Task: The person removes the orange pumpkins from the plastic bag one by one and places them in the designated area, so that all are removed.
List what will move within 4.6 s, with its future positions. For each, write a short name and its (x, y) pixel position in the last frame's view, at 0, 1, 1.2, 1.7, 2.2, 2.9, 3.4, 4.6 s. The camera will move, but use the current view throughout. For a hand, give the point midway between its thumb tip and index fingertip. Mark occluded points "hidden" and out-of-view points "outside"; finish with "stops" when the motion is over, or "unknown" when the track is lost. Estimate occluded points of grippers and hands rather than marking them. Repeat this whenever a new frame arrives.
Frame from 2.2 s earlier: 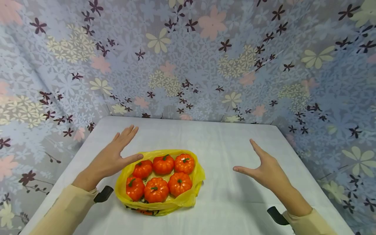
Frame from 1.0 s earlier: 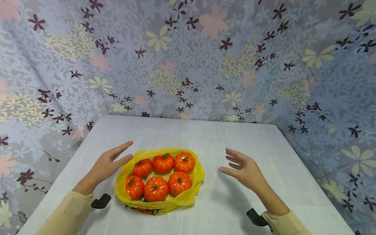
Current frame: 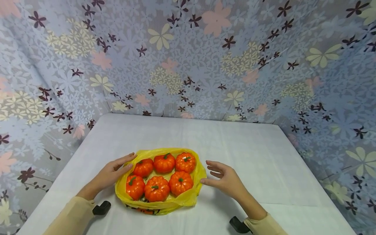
small orange pumpkin: (181, 183) (181, 183) (181, 183) (181, 183) (180, 182) (185, 173) (200, 164) (244, 163)
right hand: (207, 169) (188, 174) (186, 176) (184, 182) (184, 180) (190, 172) (205, 164) (249, 160)

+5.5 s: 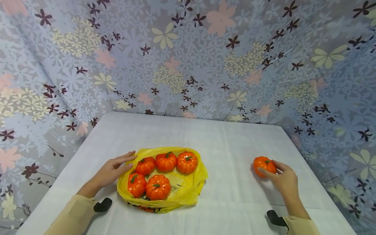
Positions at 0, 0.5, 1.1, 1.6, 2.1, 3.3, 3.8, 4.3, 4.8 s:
right hand: (270, 164) (268, 164) (272, 157) (266, 149) (249, 148) (211, 157) (198, 159) (193, 161) (191, 161)

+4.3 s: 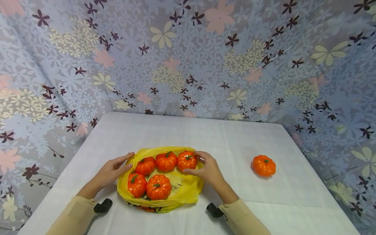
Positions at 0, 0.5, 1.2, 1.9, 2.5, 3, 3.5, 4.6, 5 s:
small orange pumpkin: (187, 161) (187, 162) (188, 162) (195, 152) (212, 152) (230, 158) (238, 162) (241, 163) (241, 164)
right hand: (193, 160) (191, 160) (193, 161) (201, 152) (217, 151) (234, 157) (244, 161) (245, 163) (247, 157)

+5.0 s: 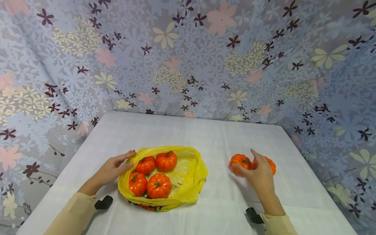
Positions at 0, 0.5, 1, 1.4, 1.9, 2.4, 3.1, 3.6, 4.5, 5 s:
small orange pumpkin: (159, 187) (159, 187) (159, 187) (159, 187) (159, 187) (159, 187) (159, 187) (159, 187) (160, 185) (167, 170)
right hand: (247, 157) (244, 153) (232, 154) (217, 156) (200, 160) (187, 168) (172, 177) (165, 182) (165, 181) (173, 167)

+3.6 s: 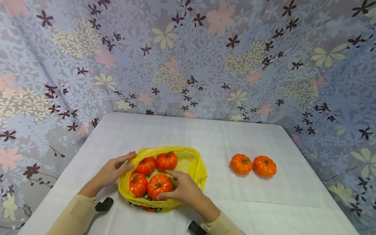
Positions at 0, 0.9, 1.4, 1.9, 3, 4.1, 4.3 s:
small orange pumpkin: (160, 187) (160, 186) (167, 170) (183, 163) (217, 159) stops
right hand: (165, 182) (165, 182) (173, 167) (189, 160) (224, 157) stops

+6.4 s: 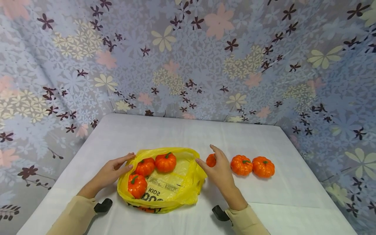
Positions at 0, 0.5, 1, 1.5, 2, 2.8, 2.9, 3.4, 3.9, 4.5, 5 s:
small orange pumpkin: (166, 163) (166, 163) (166, 163) (166, 163) (166, 163) (166, 162) (166, 162) (167, 164) (168, 164) (172, 160) (175, 159)
right hand: (208, 152) (198, 153) (188, 157) (180, 159) (175, 161) (173, 162) (173, 162) (174, 164) (176, 163) (180, 160) (183, 158)

